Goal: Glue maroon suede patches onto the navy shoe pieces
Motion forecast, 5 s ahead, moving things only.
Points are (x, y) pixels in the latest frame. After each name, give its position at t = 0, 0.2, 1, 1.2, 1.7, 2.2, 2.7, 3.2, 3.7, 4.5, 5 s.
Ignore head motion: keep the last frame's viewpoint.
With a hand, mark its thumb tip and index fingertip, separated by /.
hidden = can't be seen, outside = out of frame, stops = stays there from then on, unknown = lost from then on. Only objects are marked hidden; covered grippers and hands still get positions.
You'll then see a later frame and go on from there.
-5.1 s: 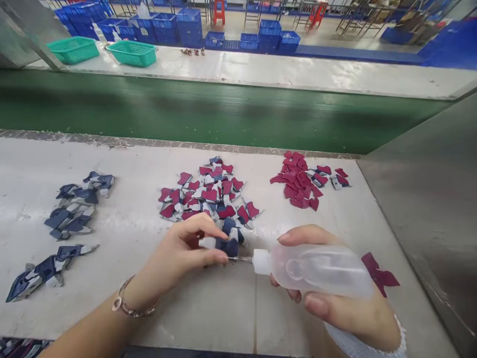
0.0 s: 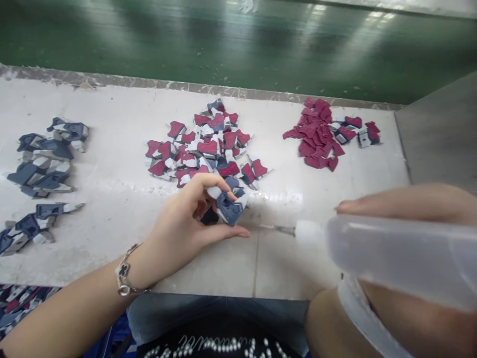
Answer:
translucent glue bottle: hidden (407, 194) (306, 189) stops
navy and grey shoe piece: (229, 206) (226, 206) (239, 223) (239, 220) (235, 216) (234, 215) (245, 209) (246, 211) (243, 220) (239, 220) (201, 182)
maroon suede patch: hidden hidden (354, 239) (344, 229) (343, 232) (250, 236) (242, 225) (240, 229) (243, 230) (243, 229) (203, 191)
left hand: (243, 226)/(228, 196) (243, 228)/(230, 192) (247, 239)/(241, 217) (248, 236)/(241, 217) (245, 229)/(234, 212) (240, 226)/(237, 212) (242, 231)/(239, 222) (240, 232)/(238, 226) (245, 239)/(245, 224) (254, 243)/(254, 222) (210, 180)/(220, 167)

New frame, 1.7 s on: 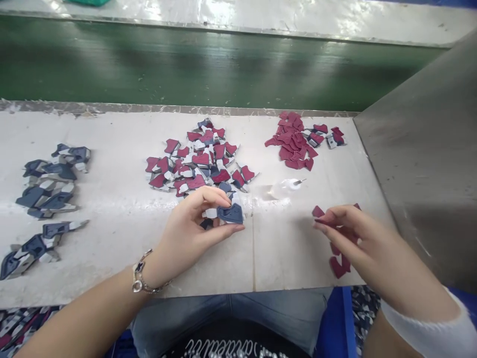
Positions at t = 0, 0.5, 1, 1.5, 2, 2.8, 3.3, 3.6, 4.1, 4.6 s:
navy and grey shoe piece: (229, 214) (228, 213) (236, 206) (237, 207) (235, 216) (233, 217) (199, 187) (172, 165) hidden hidden
maroon suede patch: (320, 220) (241, 227) (235, 219) (234, 222) (237, 223) (236, 224) (201, 195) (173, 169) hidden hidden
left hand: (239, 225)/(228, 210) (234, 222)/(230, 209) (236, 226)/(232, 216) (234, 227)/(231, 218) (239, 232)/(238, 219) (247, 235)/(246, 218) (207, 185)/(214, 175) (175, 158)/(181, 153) (91, 157)/(86, 151) (121, 164)/(110, 166)
right hand: (316, 223)/(317, 227) (253, 230)/(244, 220) (240, 227)/(259, 221) (241, 211)/(235, 203) (243, 221)/(231, 212) (249, 224)/(225, 206) (275, 296)/(232, 295) unknown

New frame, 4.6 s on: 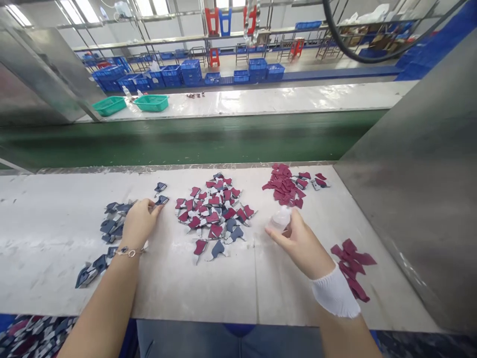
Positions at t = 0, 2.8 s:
translucent glue bottle: (280, 220) (270, 252)
navy and grey shoe piece: (161, 201) (229, 232)
left hand: (164, 204)/(157, 205) (236, 244)/(231, 220)
right hand: (267, 223)/(275, 217) (239, 256)/(249, 262)

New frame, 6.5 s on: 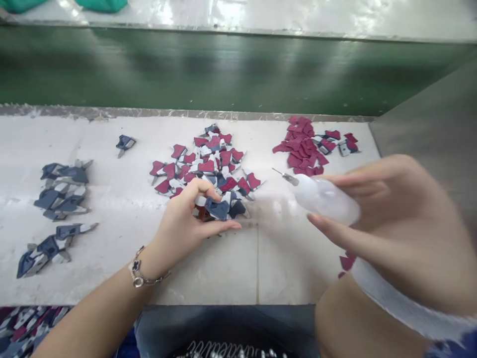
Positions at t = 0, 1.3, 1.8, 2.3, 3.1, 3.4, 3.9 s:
translucent glue bottle: (326, 199) hidden (286, 205) stops
navy and grey shoe piece: (216, 208) (239, 232) (257, 263) (259, 269) (249, 307) (249, 308) (253, 305)
maroon suede patch: hidden hidden (267, 278) (261, 280) (258, 321) (257, 324) (261, 319)
left hand: (235, 221)/(216, 202) (253, 242)/(236, 226) (257, 273)/(257, 266) (257, 281)/(260, 283) (262, 318)/(255, 314) (266, 326)/(248, 310) (254, 317)/(254, 322)

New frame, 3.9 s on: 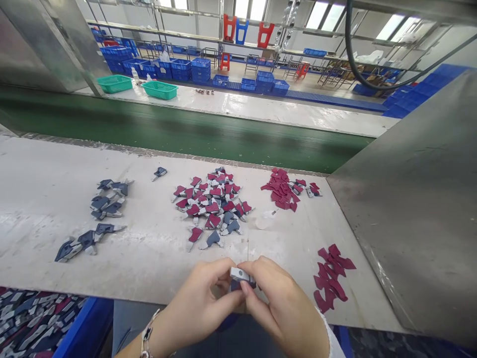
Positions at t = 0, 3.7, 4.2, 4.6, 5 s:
translucent glue bottle: (265, 219) (272, 210) (292, 208) (281, 216) (283, 217)
navy and grey shoe piece: hidden hidden (227, 202) (233, 214) (233, 214)
right hand: (245, 282)/(235, 282) (270, 206)/(265, 201) (291, 200)/(280, 201) (282, 204)/(265, 201) (263, 210)/(271, 205)

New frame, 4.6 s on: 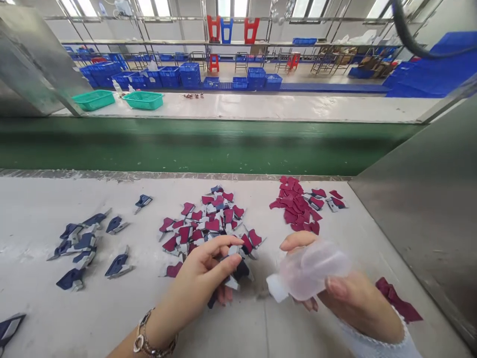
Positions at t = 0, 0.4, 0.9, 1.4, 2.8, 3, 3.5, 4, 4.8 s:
translucent glue bottle: (312, 271) (313, 270) (312, 322) (305, 323) (301, 342) (308, 324) (308, 320) (306, 323) (334, 317)
navy and grey shoe piece: (237, 265) (238, 262) (243, 278) (243, 279) (237, 268) (237, 268) (238, 270) (242, 274) (236, 269)
left hand: (239, 253)/(239, 241) (248, 275)/(237, 235) (256, 295)/(237, 256) (251, 295)/(240, 258) (237, 276)/(230, 246) (236, 274)/(230, 247) (240, 273)/(232, 248) (246, 278)/(239, 253) (249, 282)/(226, 248)
right hand: (323, 280)/(284, 252) (286, 280)/(294, 256) (278, 312)/(288, 311) (277, 308)/(284, 309) (269, 324)/(291, 344) (274, 305)/(298, 330) (272, 302)/(298, 324) (271, 300)/(293, 320) (291, 302)/(298, 289)

